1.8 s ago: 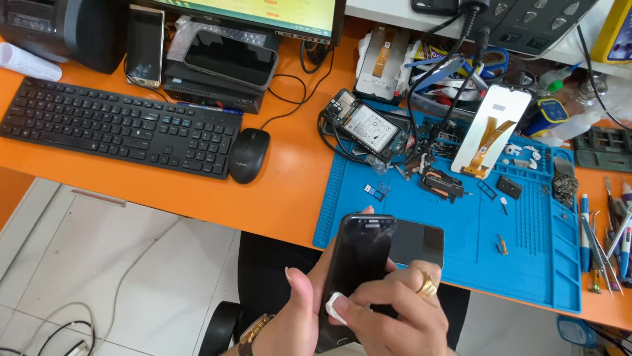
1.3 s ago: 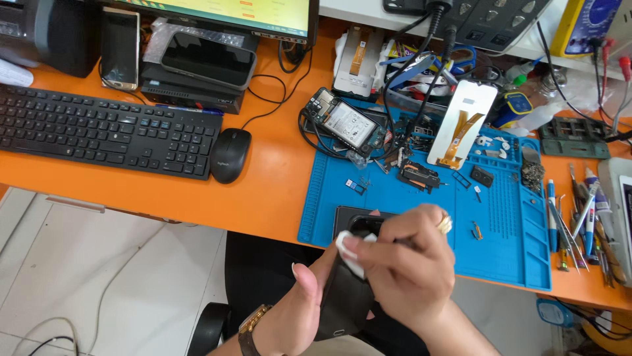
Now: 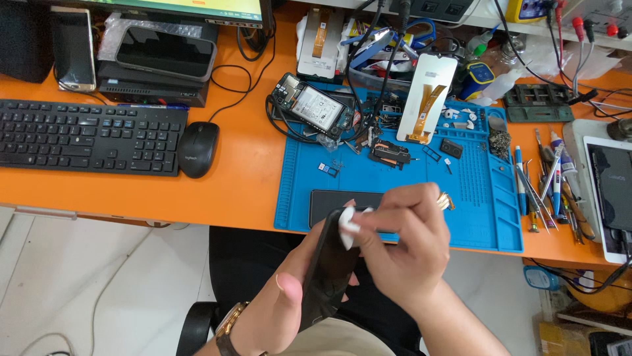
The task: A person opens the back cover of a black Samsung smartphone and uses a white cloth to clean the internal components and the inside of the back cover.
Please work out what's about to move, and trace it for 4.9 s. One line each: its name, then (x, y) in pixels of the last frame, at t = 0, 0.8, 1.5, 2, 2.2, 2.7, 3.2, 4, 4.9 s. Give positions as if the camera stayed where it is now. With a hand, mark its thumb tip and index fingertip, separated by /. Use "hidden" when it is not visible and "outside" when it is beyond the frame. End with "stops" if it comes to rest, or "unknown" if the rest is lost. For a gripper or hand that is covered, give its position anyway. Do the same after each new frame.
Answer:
black Samsung smartphone: (328, 269) (326, 257) (321, 260) (315, 258) (329, 277) (325, 274) (304, 249) (312, 242) (195, 205)
white cleaning cloth: (348, 226) (312, 292) (316, 252) (290, 316) (318, 261) (359, 231) (305, 304) (326, 226) (461, 206)
left hand: (281, 278)/(353, 218) (256, 249)/(352, 236) (256, 253)/(340, 216) (241, 251)/(338, 228) (259, 272)/(367, 242) (275, 271)/(359, 229) (261, 237)/(328, 218) (274, 224)/(310, 196) (160, 214)/(210, 185)
right hand: (350, 221)/(358, 223) (321, 298)/(313, 294) (324, 256)/(318, 257) (302, 313)/(290, 311) (327, 262)/(321, 269) (367, 236)/(362, 240) (312, 300)/(308, 301) (331, 227)/(329, 231) (468, 206)/(471, 208)

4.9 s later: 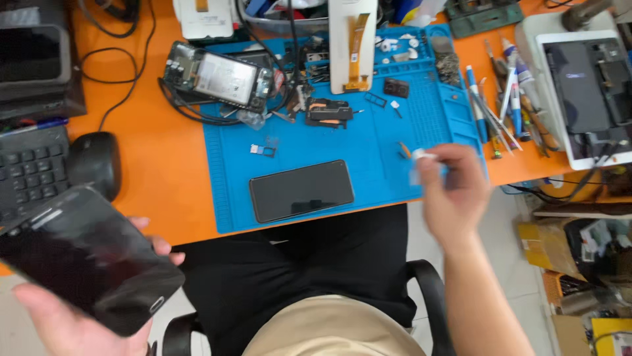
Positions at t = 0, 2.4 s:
black Samsung smartphone: (89, 259) (224, 175)
white cleaning cloth: (421, 160) (510, 106)
left hand: (30, 293)/(118, 218) (176, 264)/(183, 243)
right hand: (428, 159)/(433, 160) (541, 129)/(521, 141)

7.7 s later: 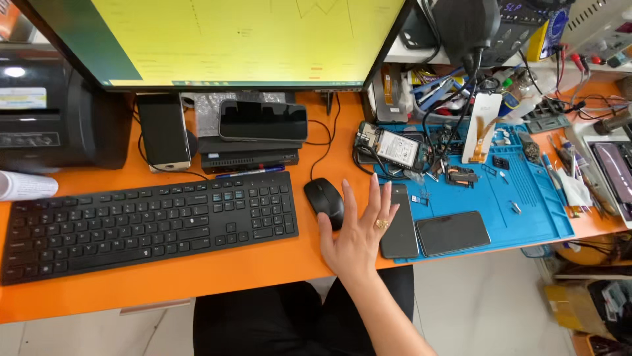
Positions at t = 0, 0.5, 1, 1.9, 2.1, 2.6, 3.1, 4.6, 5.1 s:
black wired computer mouse: (324, 202) (324, 202) (324, 202) (326, 208) (324, 212) (341, 204) (334, 209) (334, 207) (336, 202)
right hand: (321, 219)/(344, 188) (330, 222)/(347, 192) (330, 225)/(343, 196) (317, 225)/(316, 198) (314, 226)/(313, 199) (331, 220)/(330, 195) (325, 223)/(324, 197) (322, 220)/(319, 196) (320, 213)/(323, 190)

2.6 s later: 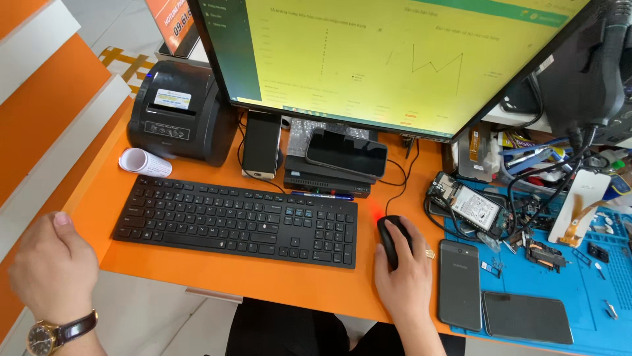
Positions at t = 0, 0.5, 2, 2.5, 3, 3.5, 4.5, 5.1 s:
left hand: (59, 226)/(66, 237) (59, 226)/(67, 238) (78, 198)/(82, 200) unknown
right hand: (381, 254)/(385, 229) (374, 255)/(378, 230) (372, 251)/(374, 228) (371, 244)/(378, 223) (378, 252)/(385, 227) (377, 255)/(393, 225) (426, 275)/(438, 247) (427, 274)/(440, 239)

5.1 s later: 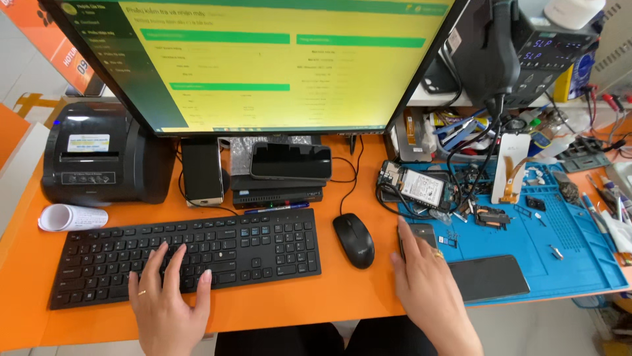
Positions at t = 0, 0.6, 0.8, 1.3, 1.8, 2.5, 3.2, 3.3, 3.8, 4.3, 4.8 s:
left hand: (206, 278)/(184, 254) (204, 280)/(186, 256) (207, 278)/(189, 255) (207, 275)/(188, 253) (213, 274)/(192, 252) (216, 273)/(196, 251) (248, 294)/(232, 220) (254, 291)/(236, 221) (189, 279)/(157, 246) (159, 278)/(132, 257) (158, 274)/(143, 262)
right hand: (392, 259)/(397, 224) (352, 252)/(361, 231) (358, 243)/(376, 217) (355, 247)/(377, 216) (358, 248)/(379, 220) (360, 249)/(369, 223) (341, 249)/(349, 221) (342, 249)/(350, 220) (350, 247)/(355, 220) (348, 267)/(342, 258) (328, 292)/(328, 263)

